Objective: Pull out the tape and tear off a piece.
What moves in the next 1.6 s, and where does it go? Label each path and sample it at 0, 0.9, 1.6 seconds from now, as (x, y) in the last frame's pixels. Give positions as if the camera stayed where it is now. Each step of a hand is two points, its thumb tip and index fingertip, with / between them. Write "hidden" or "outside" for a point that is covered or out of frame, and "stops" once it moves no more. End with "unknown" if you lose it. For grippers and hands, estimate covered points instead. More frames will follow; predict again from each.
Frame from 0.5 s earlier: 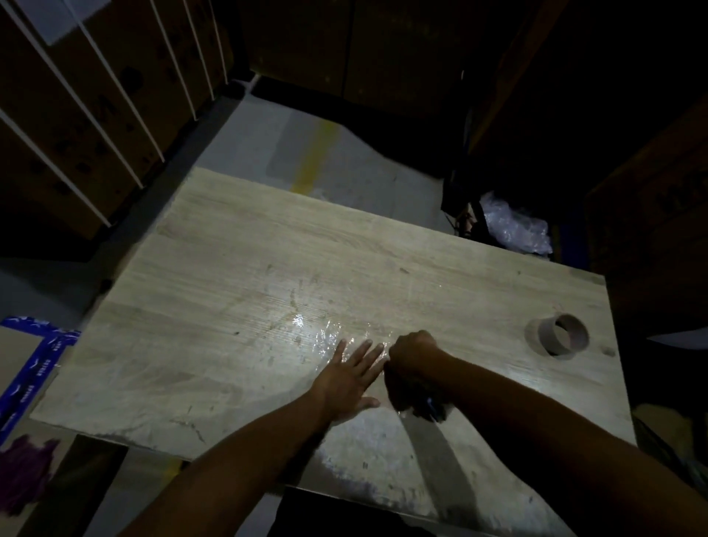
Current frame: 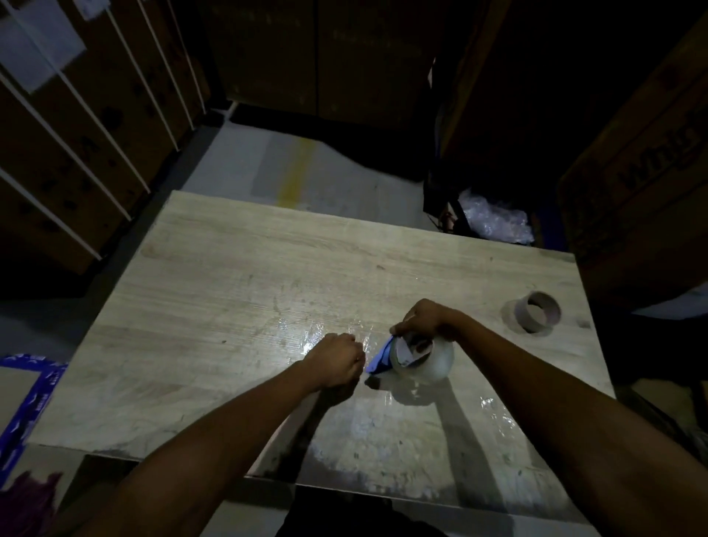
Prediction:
blue tape dispenser with clear tape roll: (413, 358) (402, 358) (397, 369)
left hand: (359, 358)/(353, 362) (380, 337)/(378, 356) (385, 364)/(383, 365)
right hand: (391, 331)/(410, 338) (418, 335)/(411, 343) (416, 348)/(408, 353)

